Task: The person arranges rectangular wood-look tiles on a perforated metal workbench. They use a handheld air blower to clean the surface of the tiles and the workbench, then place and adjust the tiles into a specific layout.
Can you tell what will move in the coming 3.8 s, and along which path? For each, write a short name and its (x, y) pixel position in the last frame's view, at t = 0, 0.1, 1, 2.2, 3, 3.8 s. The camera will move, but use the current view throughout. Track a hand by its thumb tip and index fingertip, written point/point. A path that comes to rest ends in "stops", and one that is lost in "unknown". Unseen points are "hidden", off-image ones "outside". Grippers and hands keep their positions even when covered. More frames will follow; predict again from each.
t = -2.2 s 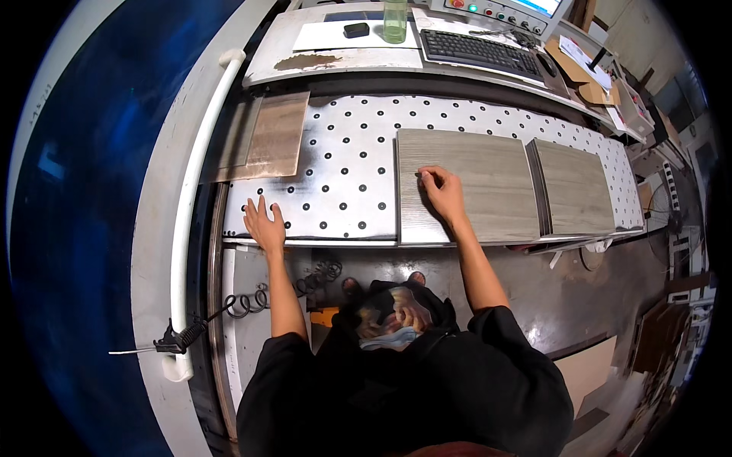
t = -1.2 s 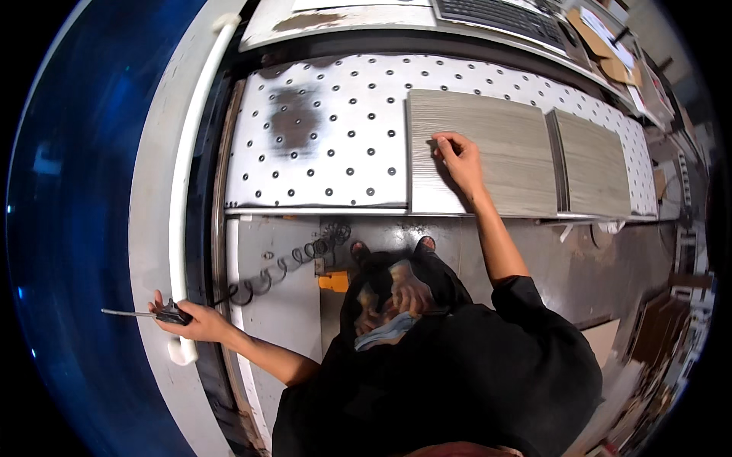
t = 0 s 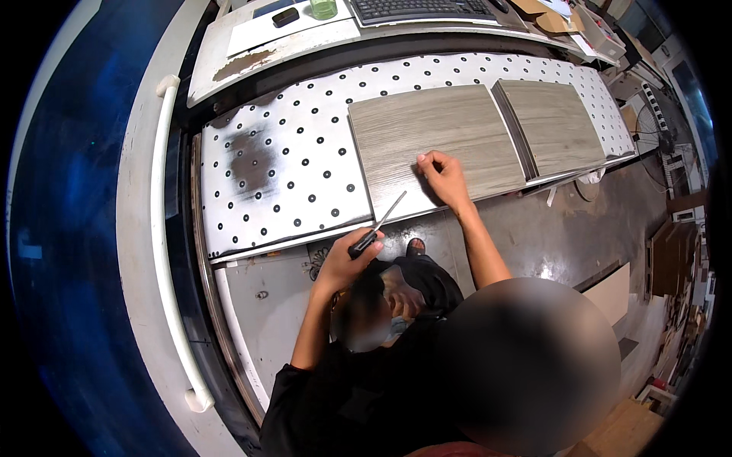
black air blow gun with coiled hose: (364, 242) (365, 241) (387, 218) (374, 208) (340, 210) (308, 282)
grey wood-look tile: hidden hidden hidden (218, 145) (264, 174) (264, 174)
left hand: (381, 244)/(379, 240) (382, 245)/(379, 239) (405, 222)/(400, 211) (269, 158)/(245, 150) (339, 231)/(324, 203) (308, 280)/(320, 280)
right hand: (419, 156)/(422, 170) (417, 155)/(416, 167) (455, 145)/(443, 147) (379, 235)/(373, 231) (349, 230)/(350, 208) (306, 175)/(296, 149)

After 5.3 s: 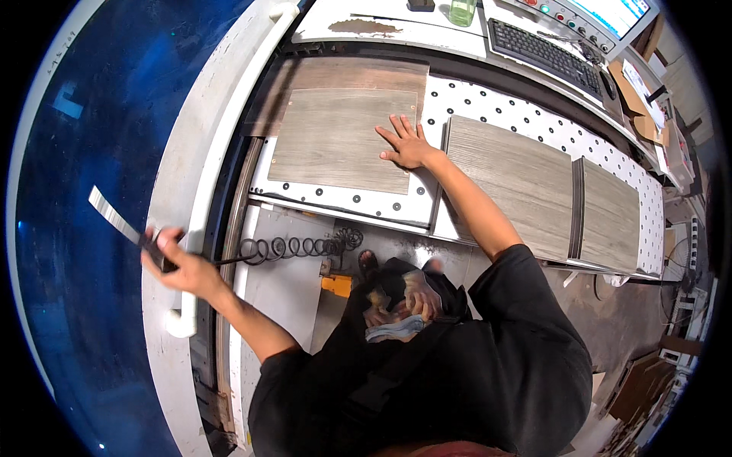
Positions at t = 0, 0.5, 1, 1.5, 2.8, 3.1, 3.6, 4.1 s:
black air blow gun with coiled hose: (158, 251) (182, 300) stops
grey wood-look tile: (343, 139) (343, 139) (346, 134) (380, 155) (608, 218) stops
left hand: (161, 237)/(156, 227) (182, 296)/(151, 334) (291, 168)/(274, 153) (302, 189)/(294, 179) (387, 199)/(377, 176) (380, 198)/(372, 179) stops

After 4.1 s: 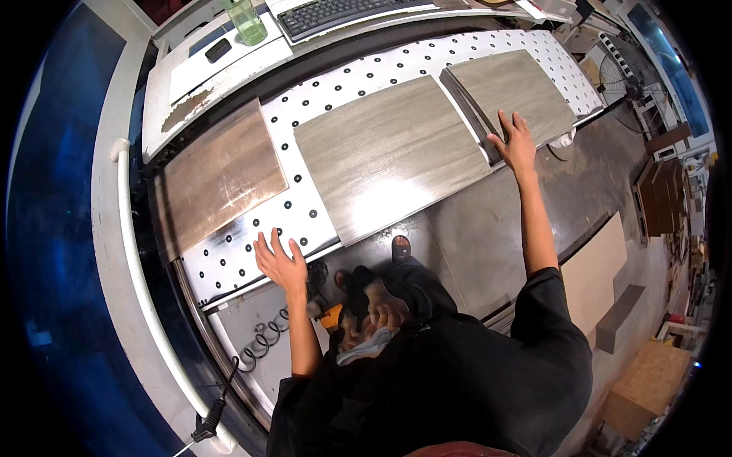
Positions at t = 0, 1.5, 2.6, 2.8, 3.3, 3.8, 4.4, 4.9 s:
grey wood-look tile: (392, 157) (392, 157) (392, 157) (168, 210) (156, 211) (154, 210) (156, 199) (158, 193)
left hand: (291, 242)/(274, 231) (235, 218)/(203, 226) (208, 246)/(192, 256) (210, 222)/(190, 239) (193, 229)/(179, 242) (193, 224)/(176, 241) (192, 228)/(178, 242) (195, 234)/(179, 247)
right hand: (489, 136)/(501, 111) (455, 142)/(464, 123) (272, 251)/(263, 231) (281, 262)/(266, 240) (281, 267)/(267, 243) (248, 216)/(237, 189) (233, 230)/(219, 208) (213, 246)/(199, 218)

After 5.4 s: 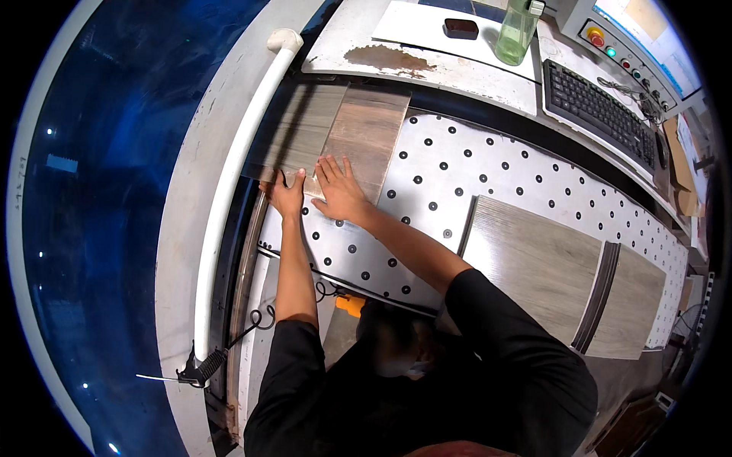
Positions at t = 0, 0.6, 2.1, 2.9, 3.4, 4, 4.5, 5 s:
grey wood-look tile: (295, 131) (292, 136) (277, 143) stops
left hand: (304, 170)/(277, 169) (313, 164)/(284, 160) (322, 227)/(309, 211) (321, 228)/(310, 211) unknown
right hand: (314, 201)/(320, 164) (325, 204)/(323, 182) (344, 255)/(342, 231) stops

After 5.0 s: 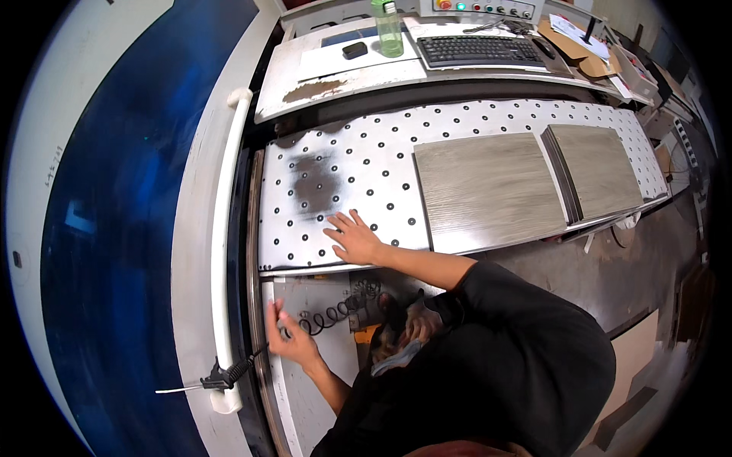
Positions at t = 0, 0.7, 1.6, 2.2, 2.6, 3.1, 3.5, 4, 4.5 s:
black air blow gun with coiled hose: (220, 377) (227, 327) (411, 288) (419, 225) (437, 204) (412, 245) (404, 221) (329, 253) (288, 284)
grey wood-look tile: (253, 168) (253, 168) (253, 168) (253, 168) (253, 168) (292, 161) (314, 191) (322, 203) (322, 203)
left hand: (282, 313)/(268, 302) (240, 313)/(214, 309) (422, 298)/(425, 287) (427, 234)/(405, 201) (389, 195)/(367, 171) (321, 191)/(307, 181) (360, 234)/(340, 216) (335, 256)/(345, 248) (294, 278)/(300, 292)
right hand: (335, 248)/(327, 229) (408, 217)/(403, 212) (505, 185)/(495, 186) (396, 262)/(405, 209) (420, 233)/(418, 209) (416, 275)/(399, 248) (402, 249)/(400, 231) (370, 256)/(361, 236) (362, 186)/(368, 163)

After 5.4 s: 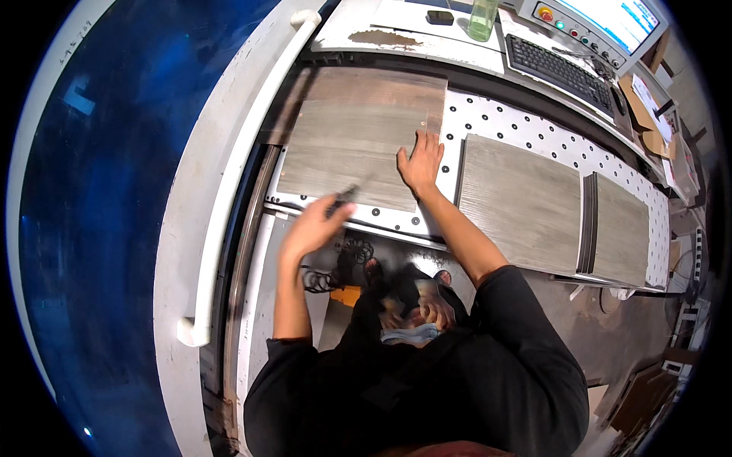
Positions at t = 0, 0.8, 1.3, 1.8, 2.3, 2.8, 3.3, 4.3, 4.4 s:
black air blow gun with coiled hose: (339, 202) (201, 306) stops
grey wood-look tile: (355, 154) (356, 152) (356, 156) (486, 180) (585, 253) (617, 235) (624, 230) stops
grey wood-look tile: (523, 206) (523, 206) (523, 206) (523, 206) (523, 206) (523, 206) (523, 206) (490, 190) (471, 179)
left hand: (354, 207)/(344, 211) (277, 255)/(255, 241) (289, 166)/(269, 172) (385, 158)/(367, 158) (538, 241)/(529, 219) (448, 205)/(447, 184) (364, 166)/(327, 151) (313, 152)/(289, 136) (316, 151)/(289, 136)
right hand: (403, 150)/(421, 131) (396, 184)/(418, 155) (403, 205)/(419, 181) (517, 263)/(518, 243) (599, 306)/(597, 297) (606, 258)/(614, 285) (601, 251)/(618, 258) (535, 217)/(548, 209) (521, 205)/(533, 198)

